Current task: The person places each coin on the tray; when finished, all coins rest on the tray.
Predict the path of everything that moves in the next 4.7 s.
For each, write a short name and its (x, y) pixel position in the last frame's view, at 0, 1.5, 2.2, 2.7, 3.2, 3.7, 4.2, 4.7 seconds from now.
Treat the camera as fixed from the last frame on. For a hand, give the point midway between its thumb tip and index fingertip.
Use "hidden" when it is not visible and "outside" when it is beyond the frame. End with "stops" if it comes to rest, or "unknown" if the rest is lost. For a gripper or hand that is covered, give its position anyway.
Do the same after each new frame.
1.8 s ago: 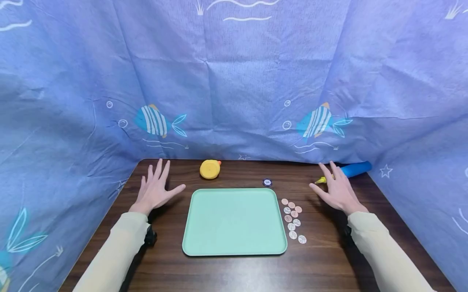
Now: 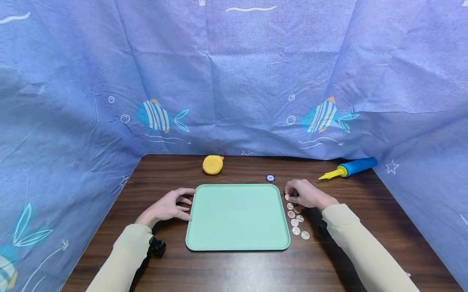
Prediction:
copper coin: (287, 196) (257, 191) (237, 196) (232, 198) stops
right hand: (288, 199) (255, 192) (235, 199) (231, 199) (229, 198) (241, 198) (268, 198) (287, 199)

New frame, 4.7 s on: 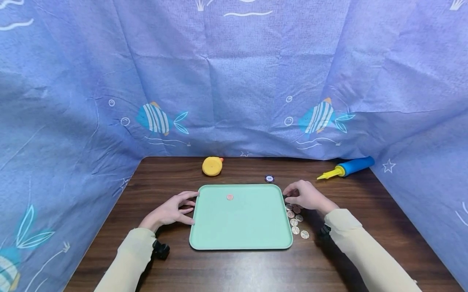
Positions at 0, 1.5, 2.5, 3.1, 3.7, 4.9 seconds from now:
copper coin: hidden (292, 202) (293, 198) (279, 193) (260, 194) (244, 197)
right hand: (286, 199) (295, 205) (292, 199) (277, 195) (258, 196) (242, 200)

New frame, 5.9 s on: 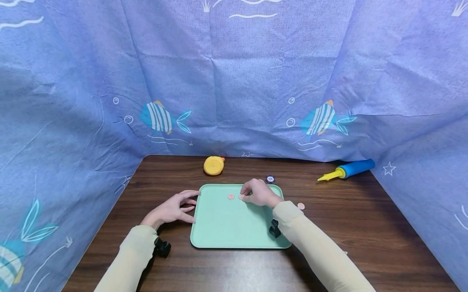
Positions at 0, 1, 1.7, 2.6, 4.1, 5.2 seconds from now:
right hand: (240, 198) (258, 199) (281, 197) (300, 206) (303, 208) (299, 202)

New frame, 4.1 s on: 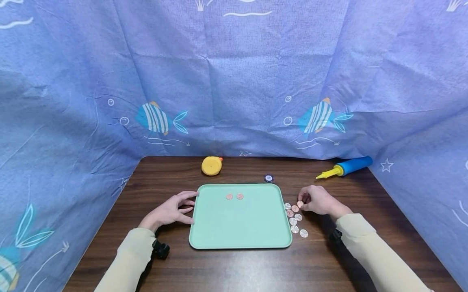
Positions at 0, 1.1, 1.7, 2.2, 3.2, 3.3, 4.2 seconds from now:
copper coin: (300, 204) (297, 200) (281, 193) (264, 192) (250, 196) stops
right hand: (301, 207) (297, 201) (280, 194) (263, 194) (249, 199) stops

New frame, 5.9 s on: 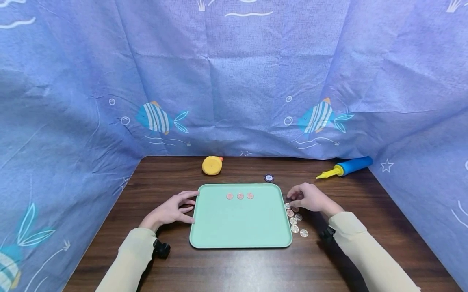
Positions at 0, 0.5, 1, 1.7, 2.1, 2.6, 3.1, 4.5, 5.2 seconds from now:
copper coin: (295, 209) (295, 207) (296, 205) (297, 205) (297, 206) (298, 205) (296, 203) (259, 197) (238, 205)
right hand: (290, 203) (294, 209) (296, 207) (298, 208) (298, 208) (298, 207) (295, 205) (259, 200) (236, 208)

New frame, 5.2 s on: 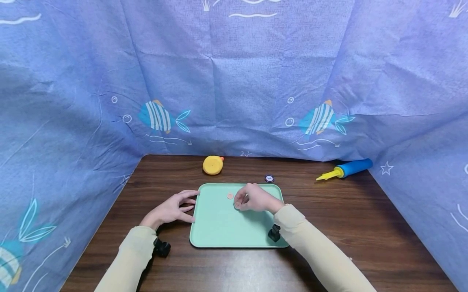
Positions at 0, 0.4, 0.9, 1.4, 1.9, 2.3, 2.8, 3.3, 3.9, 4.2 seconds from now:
right hand: (237, 208) (232, 209) (230, 207) (228, 206) (237, 204) (258, 201) (278, 200) (289, 210) (292, 213) (293, 212)

